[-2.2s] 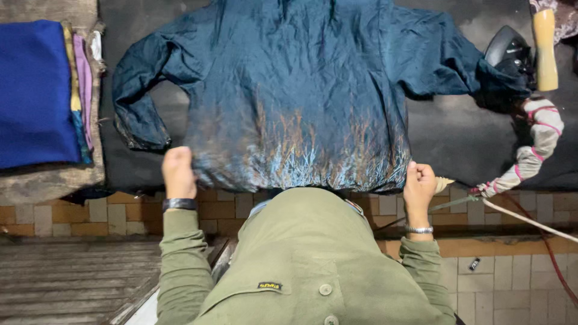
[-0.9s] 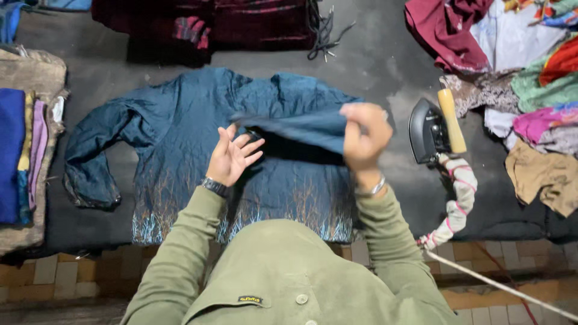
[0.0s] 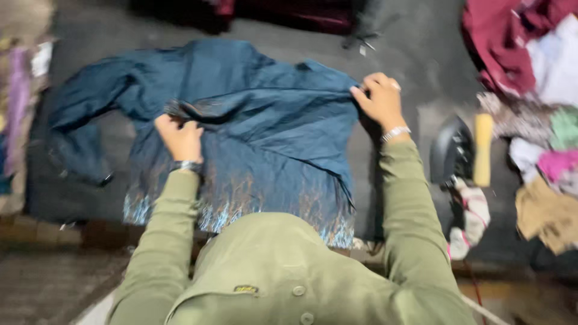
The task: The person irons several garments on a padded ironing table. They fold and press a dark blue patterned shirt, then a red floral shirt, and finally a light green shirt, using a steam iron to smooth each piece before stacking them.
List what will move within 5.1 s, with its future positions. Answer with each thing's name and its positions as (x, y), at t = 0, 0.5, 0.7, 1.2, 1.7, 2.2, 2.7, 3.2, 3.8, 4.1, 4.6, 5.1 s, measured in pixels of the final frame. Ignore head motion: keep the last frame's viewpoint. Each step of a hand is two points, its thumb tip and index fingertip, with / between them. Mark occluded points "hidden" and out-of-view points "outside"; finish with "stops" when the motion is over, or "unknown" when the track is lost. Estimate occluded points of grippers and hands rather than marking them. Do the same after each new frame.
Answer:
dark blue patterned shirt: (248, 140) (243, 136) (248, 143) (235, 142) (238, 143) (262, 139) (258, 125) (268, 133) (279, 139) (279, 158) (277, 175) (279, 155)
left hand: (193, 121)/(177, 114) (196, 102)/(189, 95) (192, 116)/(187, 114) (189, 127)/(181, 125) (175, 132)/(168, 136) (192, 128)/(174, 115) (81, 139)/(72, 136) (242, 165)/(244, 161) (201, 70)/(210, 62) (197, 76)/(203, 73) (214, 113)/(219, 103) (156, 237)/(151, 230)
right hand: (357, 94)/(367, 93) (361, 86)/(366, 86) (362, 84)/(368, 83) (365, 89)/(371, 88) (312, 116)/(329, 88) (303, 135)/(319, 105) (303, 153)/(312, 138) (322, 129)/(321, 108) (348, 152)/(343, 121) (366, 132)/(380, 119) (347, 161)/(354, 156) (342, 248)/(348, 249)

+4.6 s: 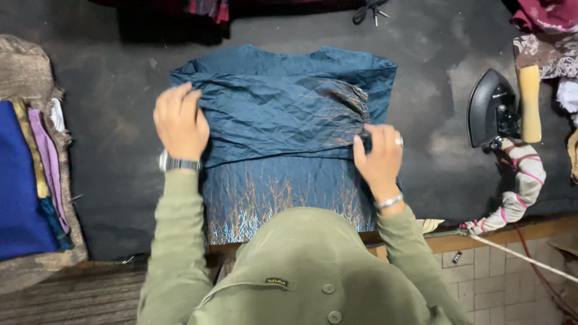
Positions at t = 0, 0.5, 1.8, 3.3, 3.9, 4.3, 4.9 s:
dark blue patterned shirt: (289, 144) (288, 120) (276, 89) (259, 96) (261, 103) (265, 120) (294, 69)
left hand: (195, 108)/(196, 96) (182, 228)/(176, 222) (142, 151)/(150, 152) (148, 198)/(146, 190) (150, 206)/(151, 203) (133, 224)/(130, 220) (90, 63)/(77, 39)
right hand: (362, 134)/(370, 127) (368, 210)/(374, 209) (412, 122)/(404, 120) (399, 172)/(403, 167) (388, 180)/(389, 179) (399, 202)/(403, 201) (528, 23)/outside

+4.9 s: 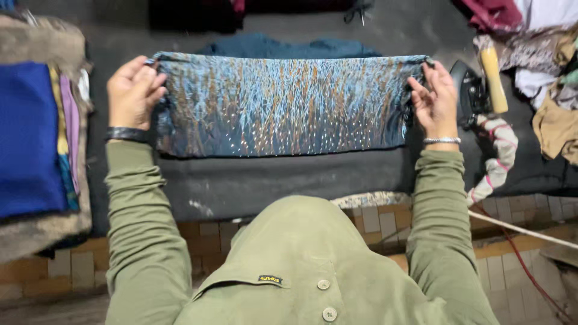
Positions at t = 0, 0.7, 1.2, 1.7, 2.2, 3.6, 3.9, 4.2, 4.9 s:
dark blue patterned shirt: (287, 101) (240, 96) (240, 96) (240, 96) (240, 96) (240, 96) (240, 96) (240, 96) (249, 100)
steam iron with wooden handle: (475, 88) (463, 116) (437, 94) (395, 71) (368, 108) (320, 49) (304, 87) (295, 117) (212, 62)
left hand: (150, 71)/(145, 60) (201, 149)/(196, 141) (255, 213)/(259, 185) outside outside/(340, 320) (180, 144)/(176, 141) (165, 141)/(167, 140) (162, 141)/(164, 138) (167, 125)/(162, 123)
right hand: (436, 76)/(436, 65) (468, 119)/(494, 111) (428, 88)/(452, 87) (404, 76)/(416, 59) (391, 107)/(390, 97) (325, 40)/(332, 33) (320, 76)/(322, 69) (313, 110)/(315, 106) (222, 63)/(232, 43)

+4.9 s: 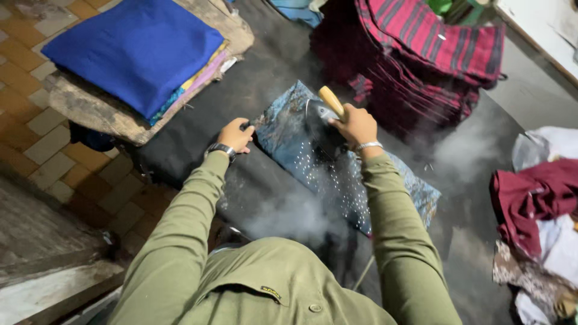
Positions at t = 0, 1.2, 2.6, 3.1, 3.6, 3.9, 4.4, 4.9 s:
dark blue patterned shirt: (339, 162) (357, 165) (357, 165) (357, 165) (357, 165) (357, 165) (348, 178) (436, 146)
steam iron with wooden handle: (328, 119) (255, 133) (354, 159) (380, 151) (417, 232) (457, 277) (483, 291) (483, 291)
left hand: (252, 130)/(247, 124) (216, 131)/(211, 131) (316, 158)/(312, 156) (308, 169)/(305, 165) (358, 175)/(359, 170) (372, 190)/(374, 179) (391, 234)/(397, 218) (444, 76)/(469, 83)
right hand: (330, 123)/(345, 117) (254, 137)/(261, 127) (354, 161)/(365, 153) (380, 159)/(391, 140) (417, 240)/(425, 225) (472, 281)/(480, 277) (411, 245)/(426, 249) (420, 245)/(434, 230)

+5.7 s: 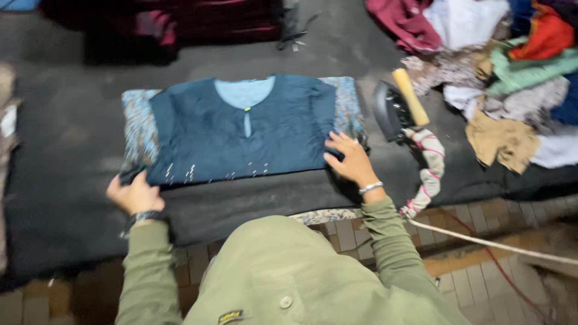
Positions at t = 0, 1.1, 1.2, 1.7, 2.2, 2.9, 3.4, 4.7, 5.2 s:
dark blue patterned shirt: (244, 131) (248, 123) (248, 123) (248, 123) (209, 124) (223, 120) (237, 104) stops
steam iron with wooden handle: (399, 107) (399, 107) (399, 107) (398, 86) (268, 83) (289, 120) (241, 144) (149, 118) (136, 170)
left hand: (147, 171)/(125, 173) (207, 165)/(200, 158) (198, 167)/(192, 161) (129, 186)/(116, 183) (110, 177)/(108, 180) (129, 174)/(122, 177) (132, 160)/(131, 168) (138, 169)/(140, 172) (79, 189)/(83, 192)
right hand: (328, 156)/(329, 141) (372, 129)/(380, 139) (387, 124)/(391, 134) (401, 96)/(419, 86) (280, 81)/(287, 67) (300, 124)/(307, 114) (255, 142)/(259, 131) (173, 120)/(172, 106) (153, 162)/(152, 148)

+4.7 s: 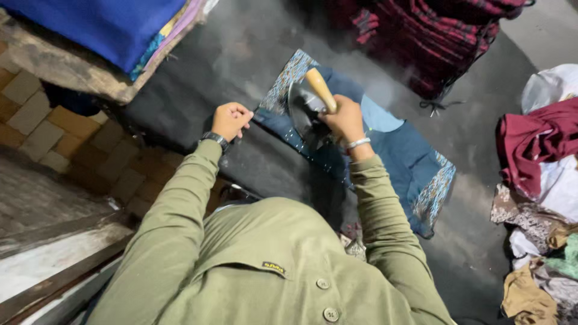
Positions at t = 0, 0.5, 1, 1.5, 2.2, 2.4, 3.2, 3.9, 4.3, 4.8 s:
steam iron with wooden handle: (312, 104) (273, 126) (306, 95) (307, 148) (355, 154) (365, 135) (393, 179) (426, 159) (398, 142) (460, 241)
left hand: (252, 117)/(249, 118) (226, 98)/(224, 102) (134, 143)/(131, 146) (313, 128)/(317, 109) (307, 145)/(309, 116) (306, 144)/(309, 114) (299, 143)/(305, 115) (293, 140)/(302, 118) (295, 142)/(303, 119) (298, 139)/(306, 118)
right hand: (320, 119)/(328, 110) (283, 131)/(292, 122) (312, 107)/(322, 99) (314, 159)/(323, 150) (365, 167)/(371, 158) (374, 145)/(379, 136) (406, 192)/(410, 182) (431, 168)/(443, 162) (405, 148)/(416, 140) (472, 252)/(483, 253)

